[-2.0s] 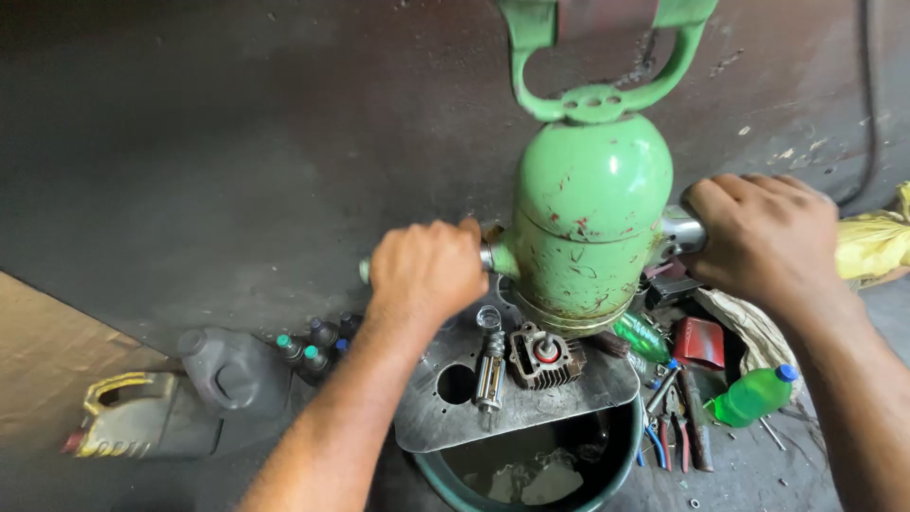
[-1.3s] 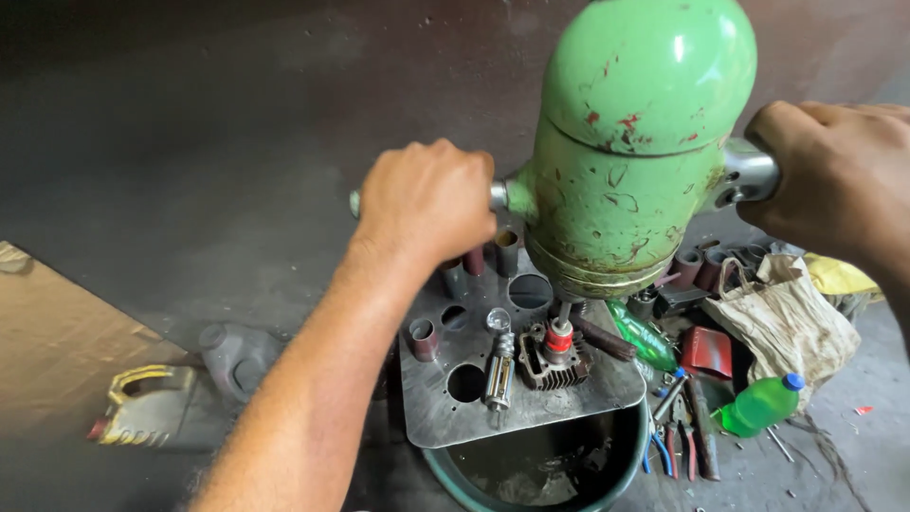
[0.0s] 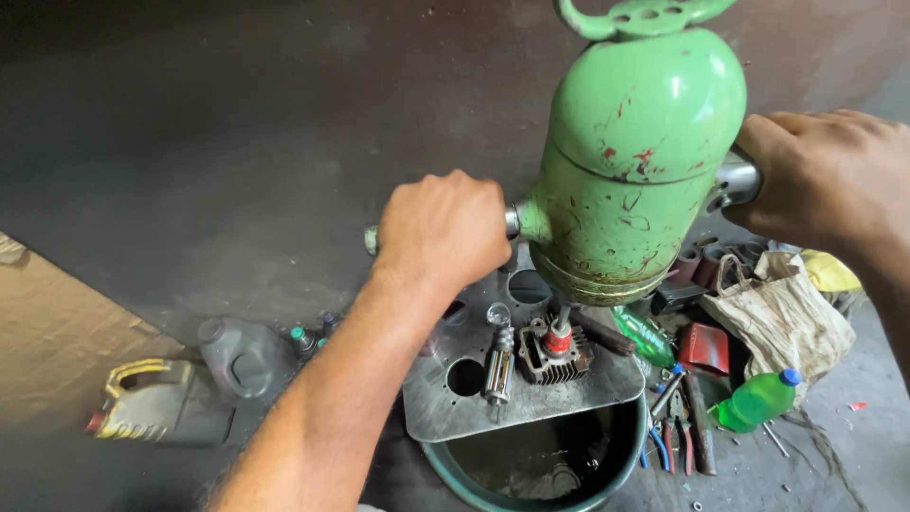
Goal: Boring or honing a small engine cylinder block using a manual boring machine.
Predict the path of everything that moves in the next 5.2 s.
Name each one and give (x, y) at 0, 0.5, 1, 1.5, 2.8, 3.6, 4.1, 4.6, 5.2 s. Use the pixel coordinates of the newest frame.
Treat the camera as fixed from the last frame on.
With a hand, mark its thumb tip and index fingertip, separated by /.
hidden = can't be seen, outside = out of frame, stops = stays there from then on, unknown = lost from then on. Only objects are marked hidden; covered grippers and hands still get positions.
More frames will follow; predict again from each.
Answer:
green honing machine with side handles: (637, 168) (627, 189) (605, 245) (627, 175) (619, 212) (638, 162) (625, 153) (610, 152) (616, 153)
ribbed clear plastic bottle of dark liquid: hidden hidden hidden hidden hidden hidden (685, 307) (710, 324) (669, 280)
left hand: (479, 238)/(474, 228) (473, 236)/(472, 220) (484, 288)/(478, 284) (483, 249)/(473, 228) (486, 261)/(485, 254) (484, 213)/(483, 197) (478, 205)/(482, 184) (473, 199)/(476, 183) (494, 212)/(484, 190)
right hand: (722, 197)/(734, 144) (732, 230)/(751, 188) (689, 269)/(717, 232) (751, 203)/(760, 168) (737, 227)/(738, 199) (619, 279)/(631, 257) (648, 333)/(615, 307) (675, 343)/(645, 310) (664, 312)/(680, 262)

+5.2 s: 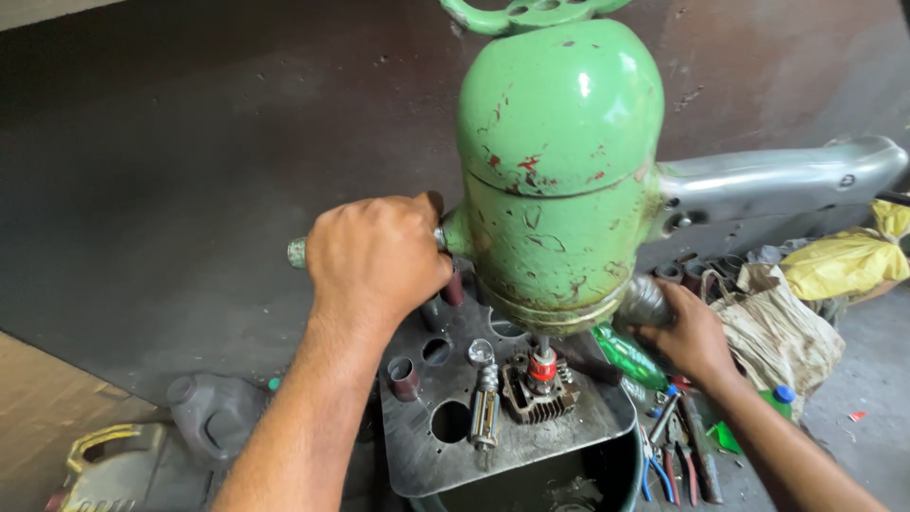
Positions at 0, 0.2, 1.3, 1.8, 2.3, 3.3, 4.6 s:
green honing machine with side handles: (557, 181) (562, 181) (584, 185) (556, 188) (565, 180) (551, 217) (554, 237)
ribbed clear plastic bottle of dark liquid: (643, 302) hidden hidden (547, 345) stops
left hand: (438, 252)/(424, 231) (440, 262)/(426, 236) (435, 244)/(434, 241) (424, 238)/(423, 231) (429, 247)/(429, 252) (423, 274)/(423, 278) (429, 295)/(431, 300)
right hand: (641, 336)/(651, 282) (598, 296)/(607, 273) (526, 359)/(546, 358) (661, 253)/(657, 120) (674, 186)/(672, 149) (671, 217)/(670, 191) (671, 232)/(664, 204)

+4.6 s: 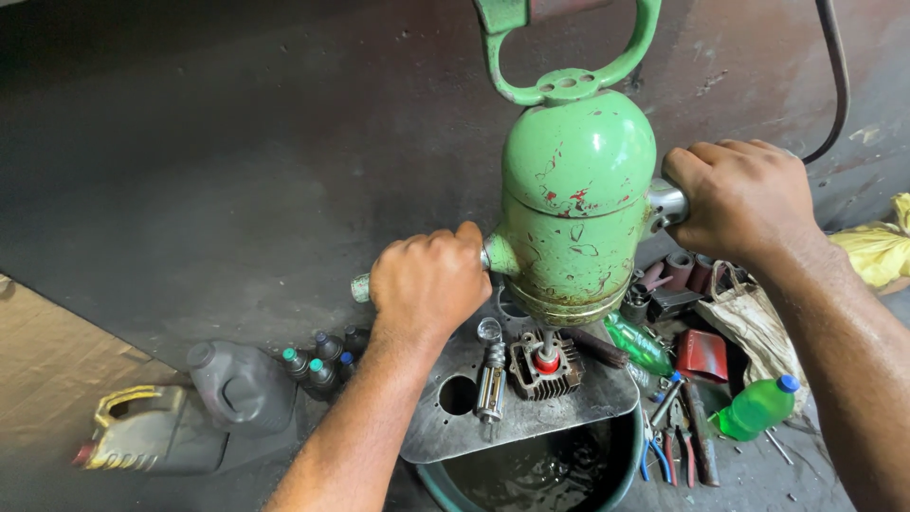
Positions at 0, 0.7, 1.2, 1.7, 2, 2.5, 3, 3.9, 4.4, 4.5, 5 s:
green honing machine with side handles: (574, 208) (573, 222) (570, 231) (569, 241) (565, 226) (563, 214) (561, 207) (568, 184) (563, 182) (562, 186) (557, 200)
left hand: (457, 256)/(459, 260) (456, 269)/(458, 272) (456, 276)/(457, 279) (458, 275)/(456, 277) (452, 262)/(448, 264) (454, 255)/(450, 255) (456, 247)/(454, 248) (461, 243)/(453, 232) (446, 232)/(440, 224) (445, 232)/(439, 221) (448, 241)/(440, 227)
right hand: (684, 207)/(680, 180) (684, 224)/(680, 191) (682, 235)/(681, 204) (684, 249)/(685, 219) (681, 235)/(683, 206) (671, 221)/(673, 196) (664, 214)/(664, 185) (665, 195)/(669, 167) (681, 197)/(690, 185) (681, 202)/(691, 191) (681, 217)/(687, 205)

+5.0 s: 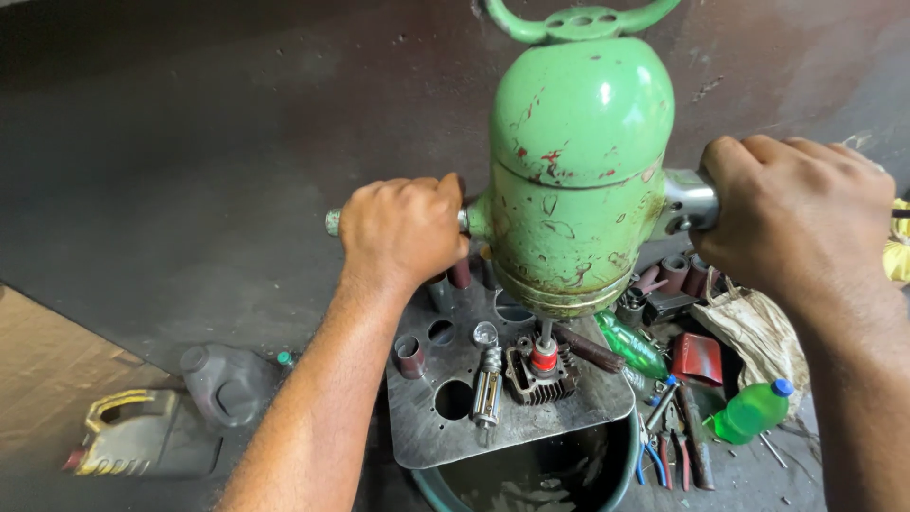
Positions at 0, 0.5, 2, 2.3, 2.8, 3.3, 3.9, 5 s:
green honing machine with side handles: (577, 179) (580, 197) (594, 236) (589, 234) (578, 217) (581, 204) (579, 178) (577, 212)
left hand: (448, 227)/(439, 210) (453, 242)/(448, 229) (470, 283)/(467, 290) (468, 279)/(463, 278) (461, 268)/(456, 265) (462, 267)/(455, 257) (453, 245)/(445, 232) (453, 254)/(445, 239)
right hand: (724, 200)/(732, 184) (721, 225)/(726, 195) (711, 236)/(708, 205) (712, 244)/(711, 209) (693, 226)/(702, 197) (684, 218)/(687, 180) (683, 196)/(691, 162) (678, 251)/(713, 218)

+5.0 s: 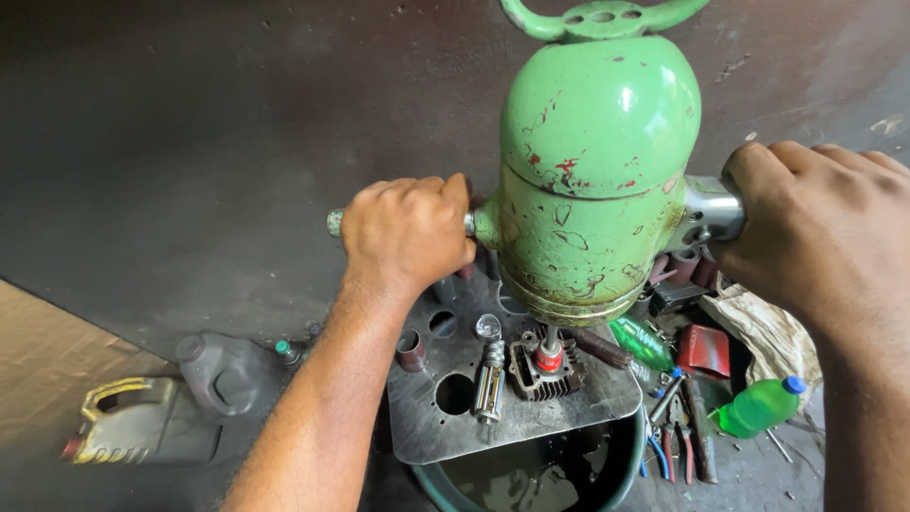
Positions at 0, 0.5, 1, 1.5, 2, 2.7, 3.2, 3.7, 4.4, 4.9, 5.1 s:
green honing machine with side handles: (593, 185) (595, 205) (604, 240) (620, 256) (606, 203) (615, 173) (629, 143) (636, 143) (618, 198) (619, 233) (615, 246)
left hand: (453, 233)/(444, 215) (450, 240)/(446, 233) (455, 273)/(452, 270) (478, 300)/(479, 302) (465, 258)/(462, 254) (466, 240)/(457, 229) (466, 226)/(453, 204) (455, 202)/(449, 195) (450, 243)/(444, 236) (453, 267)/(449, 261) (460, 282)/(454, 273)
right hand: (706, 229)/(750, 191) (712, 234)/(755, 207) (729, 265)/(766, 229) (746, 256)/(749, 220) (734, 214)/(743, 178) (741, 190)/(754, 151) (758, 167)/(781, 126) (778, 183)/(806, 142) (786, 230)/(800, 205) (748, 270)/(804, 240) (752, 269)/(797, 251)

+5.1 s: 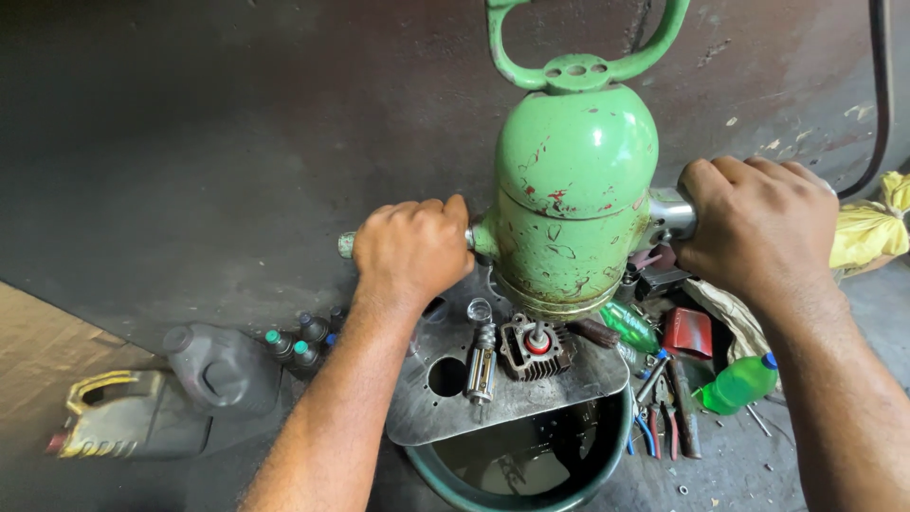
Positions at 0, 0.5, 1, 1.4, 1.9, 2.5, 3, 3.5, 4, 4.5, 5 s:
green honing machine with side handles: (572, 203) (585, 220) (580, 184) (588, 166) (573, 151) (573, 141) (576, 146) (588, 152) (571, 149) (575, 154) (575, 166)
ribbed clear plastic bottle of dark liquid: hidden hidden hidden hidden hidden hidden hidden (683, 230) (671, 385) (653, 403) (661, 313)
left hand: (450, 237)/(446, 229) (473, 263)/(471, 261) (462, 231)/(458, 228) (465, 219)/(459, 216) (448, 215)/(447, 197) (450, 198)/(450, 180) (452, 208)/(449, 199) (452, 211)/(453, 206) (449, 210)/(445, 209) (453, 222)/(447, 214) (450, 215)/(446, 215)
right hand: (678, 219)/(705, 201) (679, 217)/(684, 188) (681, 195)/(687, 162) (689, 178)/(692, 143) (703, 177)/(708, 147) (652, 216)/(716, 150) (601, 264)/(628, 233) (652, 246)/(685, 215) (633, 375)/(621, 340) (611, 399)/(611, 363) (628, 319)/(620, 300)

